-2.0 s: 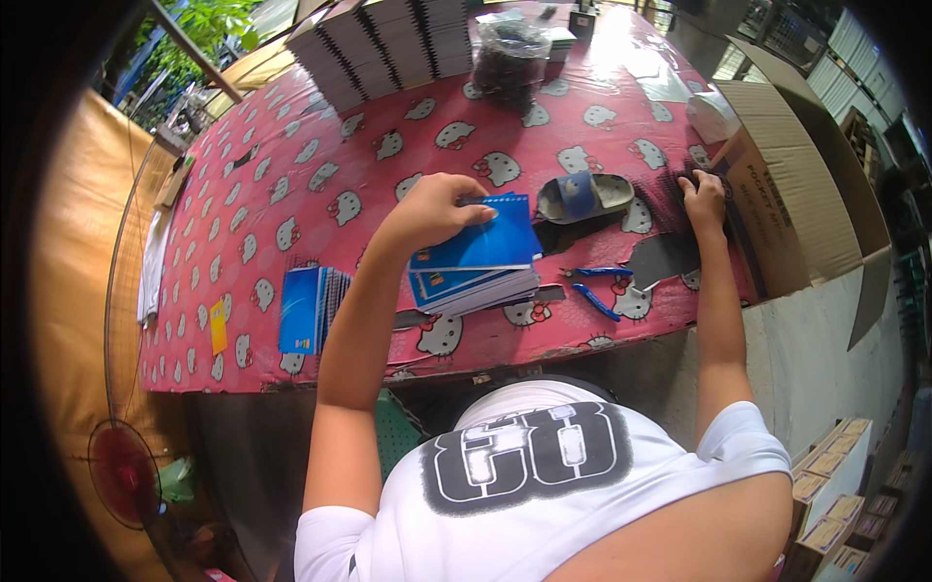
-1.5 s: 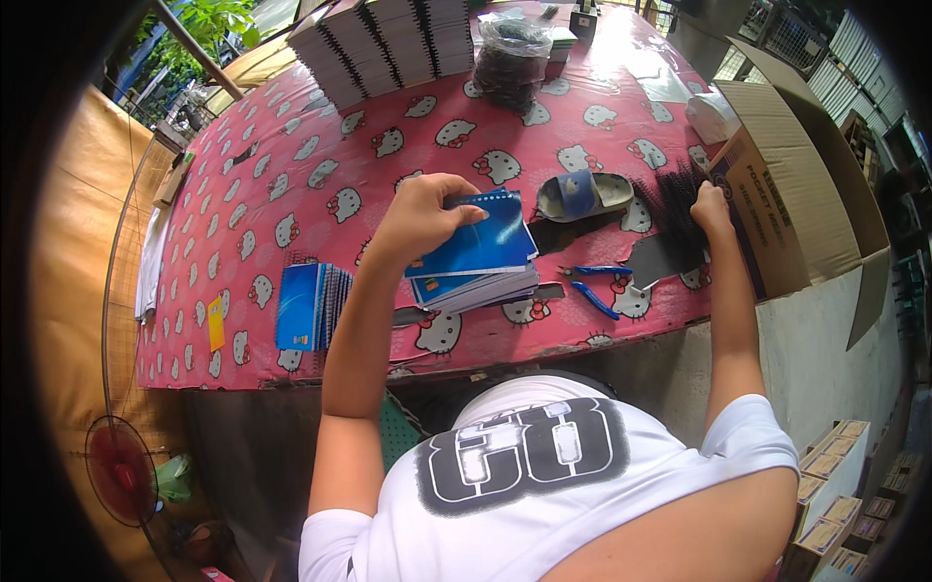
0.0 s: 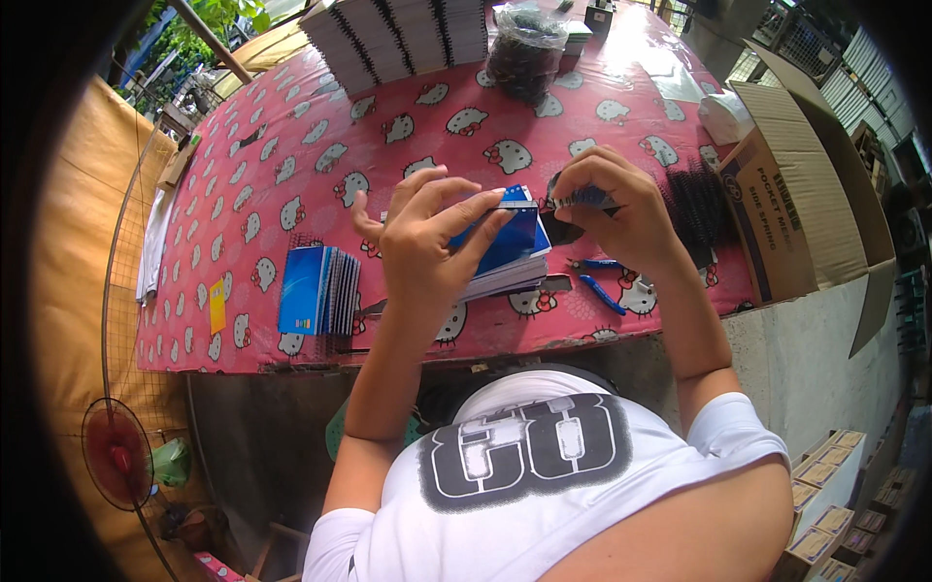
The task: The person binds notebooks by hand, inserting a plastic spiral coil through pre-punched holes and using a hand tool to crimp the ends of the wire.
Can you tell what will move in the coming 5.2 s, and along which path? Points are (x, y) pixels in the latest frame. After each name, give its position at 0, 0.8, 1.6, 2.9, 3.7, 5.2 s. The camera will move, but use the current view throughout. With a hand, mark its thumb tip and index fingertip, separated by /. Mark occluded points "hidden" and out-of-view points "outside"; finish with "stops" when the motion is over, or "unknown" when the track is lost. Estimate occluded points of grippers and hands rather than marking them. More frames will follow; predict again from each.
blue and grey slide sandal: (585, 195) (591, 186) (560, 148) (581, 189) stops
blue-handled pliers: (597, 279) (597, 279) (597, 279) (609, 266) (539, 290) (598, 296)
blue pocket notebook: (488, 233) (497, 236) (490, 234) (477, 218) (487, 219) (301, 288)
black spiral coil: (571, 204) (582, 218) (525, 203) (505, 213) (514, 209) hidden
left hand: (499, 213)/(488, 192) (503, 218)/(493, 196) (480, 207)/(451, 184) (496, 256)/(477, 250) (502, 256)/(491, 247) (319, 224)/(317, 201)
right hand: (561, 211)/(558, 194) (617, 214)/(621, 175) (574, 164)/(552, 133) (603, 285)/(612, 250) (543, 326)/(543, 271) (704, 194)/(718, 190)

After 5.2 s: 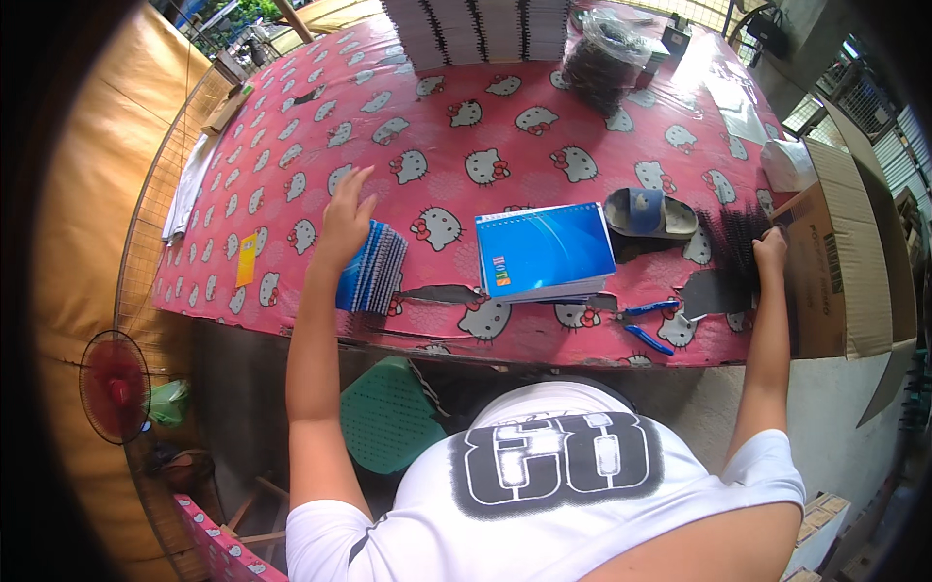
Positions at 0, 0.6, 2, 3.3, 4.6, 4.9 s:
blue and grey slide sandal: (650, 215) (650, 215) (650, 215) (650, 215) (601, 147) (633, 145)
blue pocket notebook: (545, 249) (544, 226) (554, 243) (557, 246) (551, 241) (549, 238)
black spiral coil: hidden (770, 240) (644, 219) (614, 234) (585, 215) (566, 215)
left hand: (374, 196)/(375, 172) (564, 200)/(561, 182) (577, 228)/(580, 202) (562, 234)/(558, 207) (532, 202)/(516, 181) (492, 199)/(494, 176)
right hand: (752, 237)/(766, 235) (772, 228)/(778, 230) (625, 229)/(620, 210) (594, 228)/(606, 212) (631, 170)/(628, 143) (609, 187)/(603, 146)

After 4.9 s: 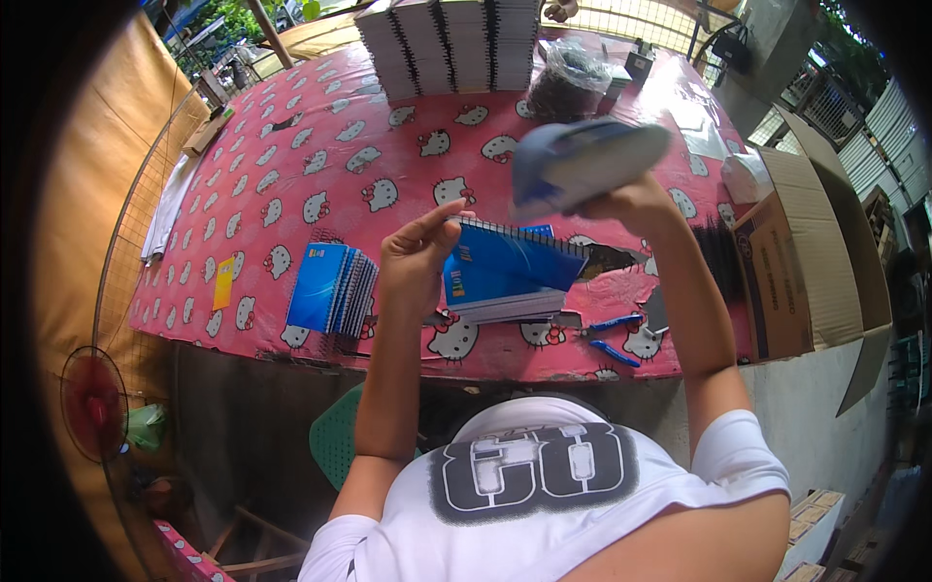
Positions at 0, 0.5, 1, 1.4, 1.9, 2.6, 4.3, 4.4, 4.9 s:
blue and grey slide sandal: (585, 166) (610, 202) (605, 236) stops
blue-handled pliers: (609, 336) (609, 336) (595, 332) (617, 332) (585, 341) (555, 349) (614, 325) stops
blue pocket notebook: (513, 259) (533, 262) (492, 226) (498, 254) (505, 267) (510, 266) (320, 282) stops
black spiral coil: (526, 236) (528, 248) (491, 200) (536, 252) (536, 282) (541, 279) (334, 287) stops
left hand: (455, 222)/(458, 201) (483, 224)/(486, 205) (458, 220)/(438, 218) (520, 303)/(520, 291) (524, 325)/(511, 307) (521, 324)/(515, 309) (271, 300)/(286, 289) (277, 296)/(294, 286) (271, 304)/(295, 291)
right hand: (566, 207)/(560, 169) (635, 222)/(639, 205) (595, 347)/(606, 315) (609, 347)/(617, 320) (574, 358)/(587, 316) (549, 367)/(555, 331) (355, 354)/(356, 344) (336, 340)/(344, 334) (359, 219)/(356, 230)

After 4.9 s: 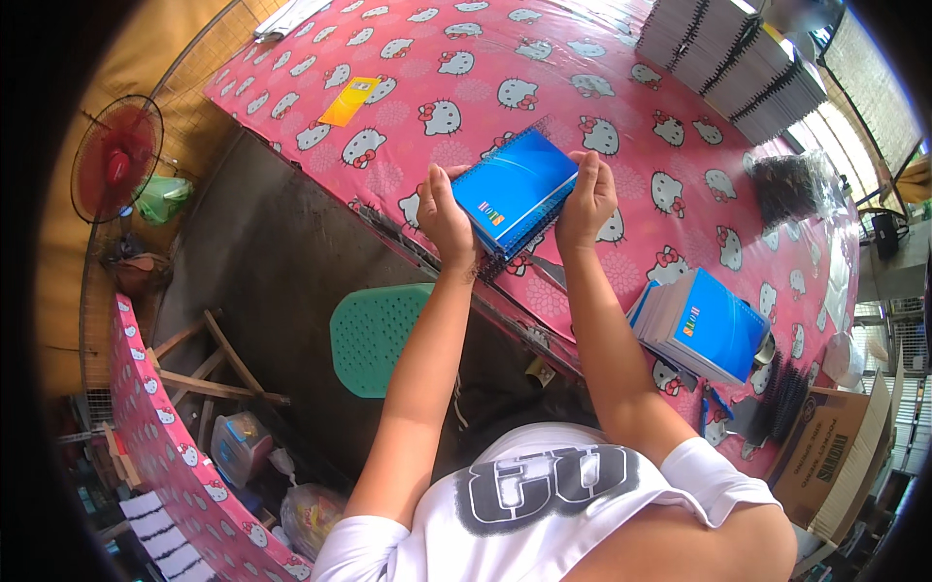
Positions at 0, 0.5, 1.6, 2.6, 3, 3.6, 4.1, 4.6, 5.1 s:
blue pocket notebook: (718, 324) (718, 324) (718, 324) (729, 332) (768, 363) (776, 358) (746, 351) (762, 362) (763, 363)
black spiral coil: (542, 212) (546, 214) (575, 215) hidden hidden hidden hidden hidden hidden
black spiral coil: hidden hidden hidden (785, 379) (789, 369) (779, 380) (745, 351) (786, 364) (778, 369)
left hand: (430, 167)/(463, 171) (447, 157)/(485, 149) (433, 125)/(472, 132) (732, 294)/(735, 284) (750, 329)/(770, 324) (759, 330)/(780, 317) (747, 316)/(772, 308) (747, 334)/(761, 325) (748, 342)/(759, 324)
right hand: (592, 154)/(576, 159) (551, 209)/(577, 189) (607, 402)/(659, 384) (793, 377)/(801, 374) (780, 374)/(796, 351) (761, 369)/(769, 362) (733, 343)/(753, 336) (781, 366)/(788, 354) (772, 370)/(783, 348)

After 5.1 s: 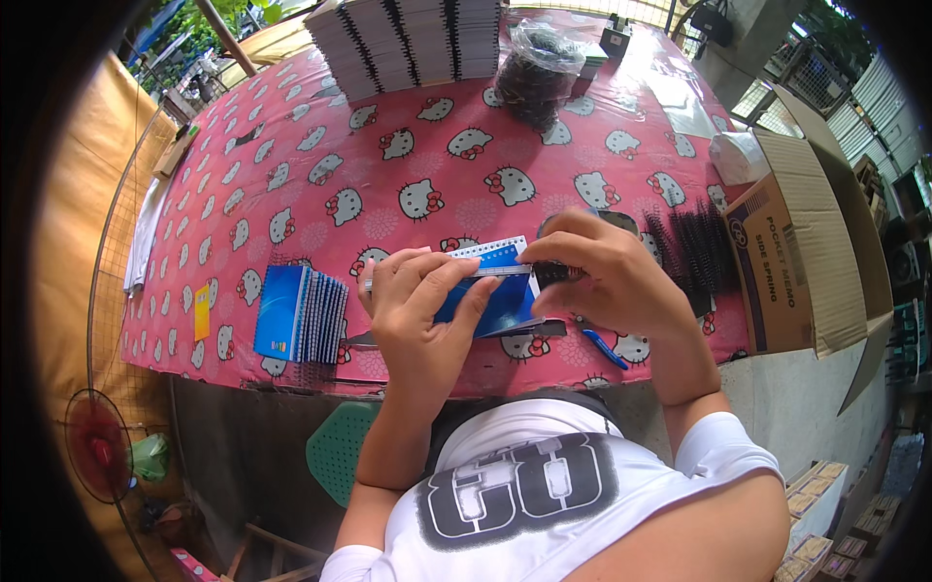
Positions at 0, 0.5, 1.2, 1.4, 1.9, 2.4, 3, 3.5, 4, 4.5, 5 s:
blue and grey slide sandal: (597, 226) (597, 226) (585, 221) (622, 179) (616, 209) (489, 197) (561, 180) (583, 223) stops
blue pocket notebook: (486, 295) (482, 299) (497, 295) (492, 297) (489, 293) (477, 293) (474, 288) (456, 305) (421, 373) (311, 422) (284, 295)
black spiral coil: (550, 271) (533, 267) (597, 265) (573, 268) (516, 265) (480, 262) (485, 244) (470, 289) (424, 375) (307, 430) (309, 317)
left hand: (484, 282)/(467, 262) (481, 285)/(470, 265) (496, 278)/(479, 256) (501, 279)/(480, 262) (493, 274)/(470, 252) (433, 270)/(411, 248) (417, 277)/(396, 250) (469, 315)/(449, 288) (418, 388)/(397, 369) (306, 429)/(279, 422) (210, 364)/(225, 324)
right hand: (548, 276)/(529, 250) (521, 280)/(525, 251) (612, 247)/(619, 223) (597, 222)/(595, 178) (577, 230)/(559, 194) (541, 201)/(516, 168) (589, 205)/(594, 183) (495, 305)/(483, 276) (424, 395)/(406, 365) (317, 419)/(285, 417) (294, 266)/(293, 246)

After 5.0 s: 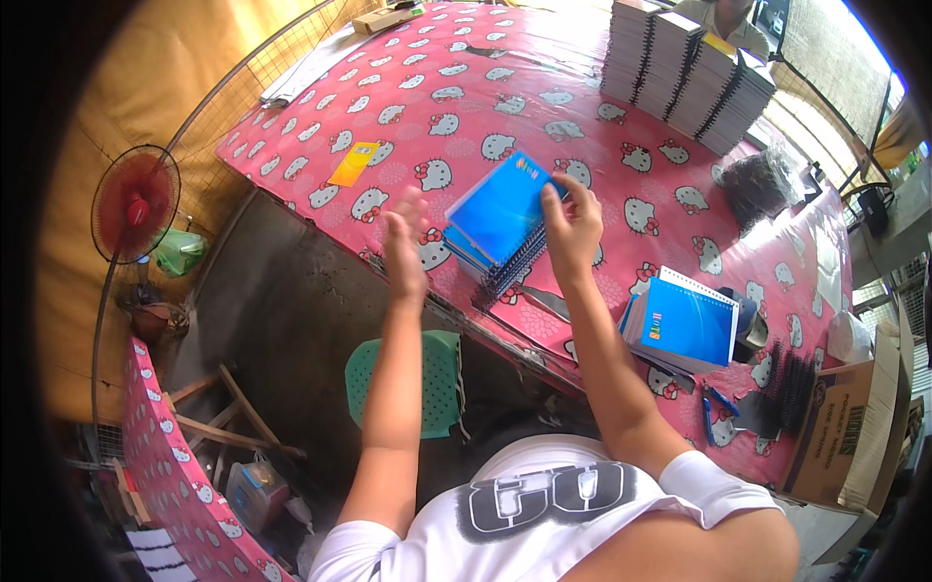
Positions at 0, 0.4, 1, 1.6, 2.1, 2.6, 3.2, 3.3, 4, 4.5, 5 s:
blue pocket notebook: (504, 208) (496, 228) (548, 234) stops
blue pocket notebook: (687, 322) (687, 322) (687, 322) hidden hidden (717, 335) (722, 334) (724, 332) (722, 334) (713, 330) (699, 327)
black spiral coil: (526, 244) (514, 264) hidden hidden hidden hidden hidden hidden hidden hidden hidden
black spiral coil: hidden hidden hidden hidden hidden hidden (762, 347) (763, 347) (768, 346) (749, 332) hidden
left hand: (386, 211)/(416, 188) (419, 221)/(455, 223) (633, 193)/(642, 178) (704, 269)/(715, 261) (737, 310)/(754, 300) (718, 313)/(736, 301) (731, 327)/(747, 302) (733, 325)/(748, 300) (731, 324)/(744, 306) (722, 322)/(733, 299) (713, 309)/(726, 293)
right hand: (547, 194)/(556, 177) (534, 189)/(535, 182) (767, 331)/(785, 329) (775, 352)/(783, 344) (735, 362)/(759, 318) (752, 371)/(761, 342) (755, 368)/(780, 322) (731, 397)/(763, 328) (762, 347)/(765, 333) (747, 339)/(761, 322) (730, 326)/(749, 317)

